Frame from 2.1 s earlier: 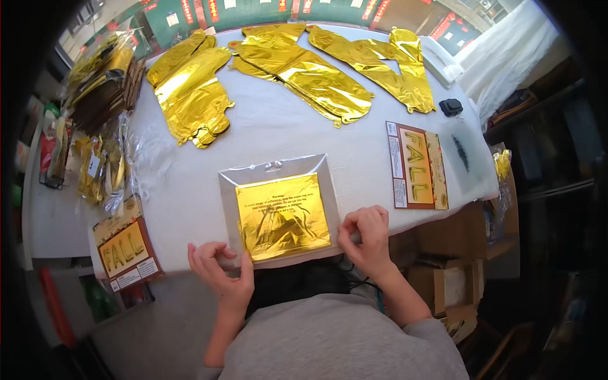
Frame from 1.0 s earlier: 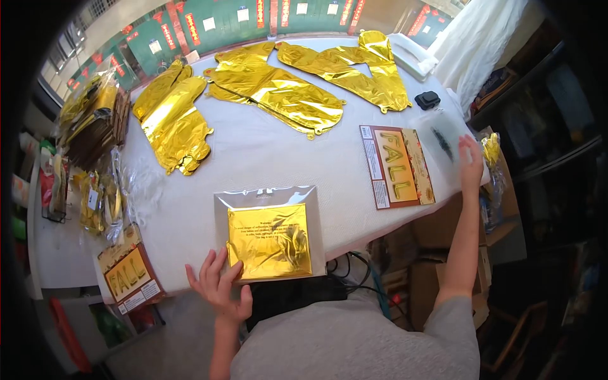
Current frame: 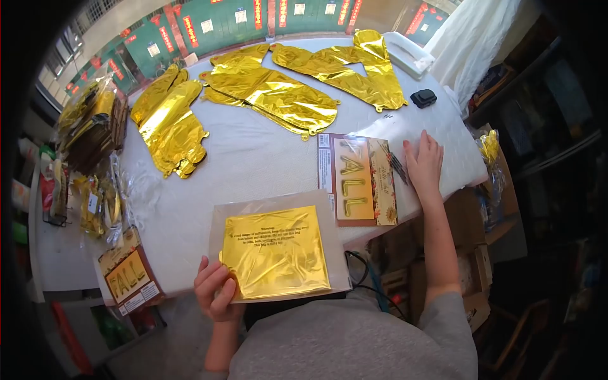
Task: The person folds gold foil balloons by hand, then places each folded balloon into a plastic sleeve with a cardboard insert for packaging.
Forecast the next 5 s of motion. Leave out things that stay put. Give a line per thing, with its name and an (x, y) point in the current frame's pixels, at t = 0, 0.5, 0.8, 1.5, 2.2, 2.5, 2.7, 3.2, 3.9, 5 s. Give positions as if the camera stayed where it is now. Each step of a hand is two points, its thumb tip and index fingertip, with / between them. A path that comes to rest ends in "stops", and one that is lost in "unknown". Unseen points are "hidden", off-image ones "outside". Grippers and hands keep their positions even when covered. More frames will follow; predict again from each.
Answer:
clear sleeve with folded gold balloon: (276, 249) (375, 197) (448, 142) stops
FALL printed cardboard inserts: (356, 180) (351, 166) stops
gold foil letter A balloon: (350, 66) (350, 66) (350, 66) (344, 66) (343, 65) (348, 61) (342, 45) (383, 9) outside (249, 197)
gold foil letter A balloon: hidden hidden hidden hidden hidden hidden (371, 80) (337, 65) (344, 64) (339, 66)
left hand: (240, 279)/(230, 282) (336, 247)/(344, 241) (337, 245)/(337, 218) (328, 162)/(322, 140) (365, 113)/(350, 93) (366, 116)/(351, 97) (365, 115)/(351, 98) (365, 119)/(349, 97) (364, 111)/(357, 93) (183, 277)/(196, 245)
right hand: (406, 145)/(425, 130) (412, 213)/(399, 200) (455, 165)/(451, 150) (357, 97)/(362, 98) (360, 77)/(364, 79) (363, 22)/(366, 27) outside unknown

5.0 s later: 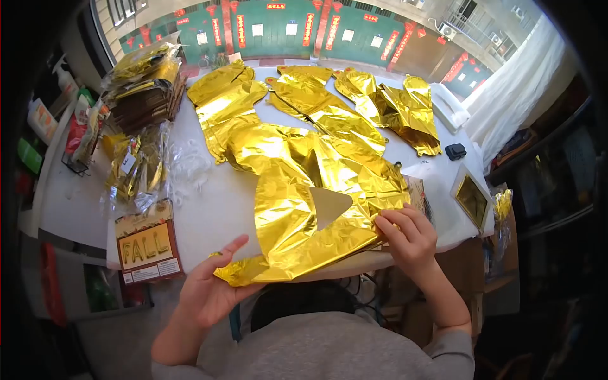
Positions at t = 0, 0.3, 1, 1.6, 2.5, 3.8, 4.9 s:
gold foil letter A balloon: (318, 202) (327, 199) (319, 215) (318, 219) (313, 218) stops
left hand: (228, 261)/(241, 235) (233, 275)/(243, 252) outside (304, 212)/(307, 183) (351, 184)/(346, 157) stops
right hand: (384, 230)/(381, 220) (395, 225)/(388, 208) (354, 271)/(340, 233) (351, 165)/(353, 156) (357, 153)/(358, 147) (365, 161)/(365, 157) (360, 145)/(365, 146)

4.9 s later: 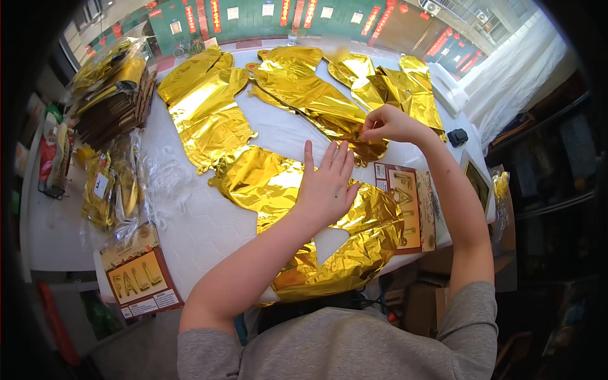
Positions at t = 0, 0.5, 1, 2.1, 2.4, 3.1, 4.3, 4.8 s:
gold foil letter L balloon: (313, 99) (319, 31) (462, 19) (331, 228) (304, 217) stops
left hand: (357, 184)/(348, 151) (358, 185)/(348, 152) (359, 177)/(351, 145) (218, 230)/(207, 203) (215, 243)/(184, 210) (280, 268)/(277, 247) (278, 276)/(272, 248) (278, 275)/(271, 249)
right hand: (362, 137)/(367, 137) outside unknown

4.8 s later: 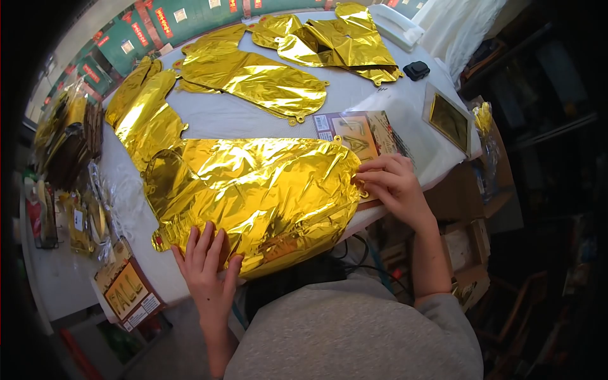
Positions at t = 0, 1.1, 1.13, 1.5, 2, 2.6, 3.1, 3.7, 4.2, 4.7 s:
gold foil letter L balloon: (257, 196) (259, 196) (258, 196) (258, 196) (256, 196) (235, 197) (222, 201) stops
left hand: (235, 258)/(220, 232) (240, 261)/(226, 241) (239, 260)/(226, 241) (237, 260)/(226, 241) (217, 256)/(205, 239) (214, 257)/(200, 240) (125, 163)/(124, 156) (139, 144)/(130, 141) (141, 140)/(139, 128) (132, 133)/(132, 126)
right hand: (367, 188)/(361, 176) (371, 199)/(370, 190) (371, 199)/(370, 190) (373, 200)/(372, 195) (371, 194)/(371, 189) (349, 190)/(341, 174) (183, 119)/(190, 109) (164, 116)/(178, 101) (162, 106)/(180, 103) (176, 93)/(192, 104)

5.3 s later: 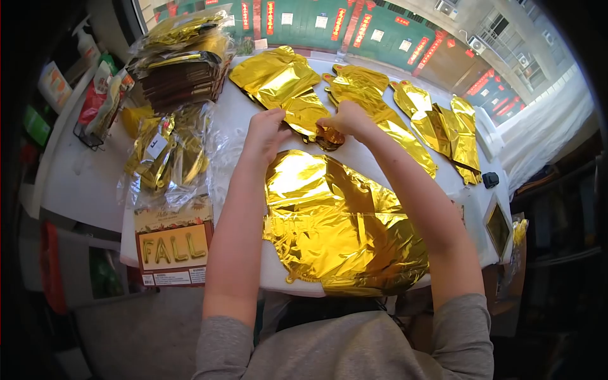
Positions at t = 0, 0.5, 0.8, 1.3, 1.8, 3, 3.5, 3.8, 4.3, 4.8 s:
gold foil letter F balloon: (284, 91) (289, 89) (290, 90) (310, 35) (518, 36) (454, 346) (368, 232) (357, 231) (342, 224) (339, 226)
stack of gold foil letter F balloons: (295, 109) (296, 115) (297, 115) (293, 103) (304, 98) (292, 95) stops
left hand: (286, 108)/(288, 108) (294, 110)/(296, 105) (288, 118)/(287, 109) (293, 138)/(297, 128) (303, 125)/(305, 104) (364, 327)/(384, 305) (304, 175)/(307, 153) (272, 186)/(270, 166) (264, 245)/(263, 230) (265, 246)/(263, 232)
right hand: (315, 125)/(337, 123) (331, 103)/(340, 101) (333, 91)/(343, 91) outside unknown

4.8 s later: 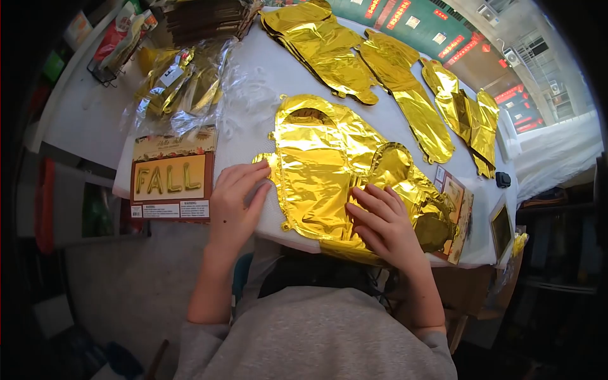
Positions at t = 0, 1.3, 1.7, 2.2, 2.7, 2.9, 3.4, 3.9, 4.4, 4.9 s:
gold foil letter F balloon: (350, 176) (373, 194) (369, 193) (371, 193) (359, 191) (369, 191) (351, 184) (350, 181) stops
left hand: (266, 185)/(267, 170) (287, 226)/(292, 218) (289, 228)/(292, 219) (289, 231)/(291, 221) unknown
right hand: (357, 230)/(350, 206) (429, 240)/(431, 232) (446, 230)/(454, 221) (453, 226)/(458, 220) (448, 221)/(452, 213) (444, 222)/(448, 213) (444, 221)/(445, 212) (444, 220)/(445, 211) (435, 222)/(438, 212) (447, 209)/(449, 196)

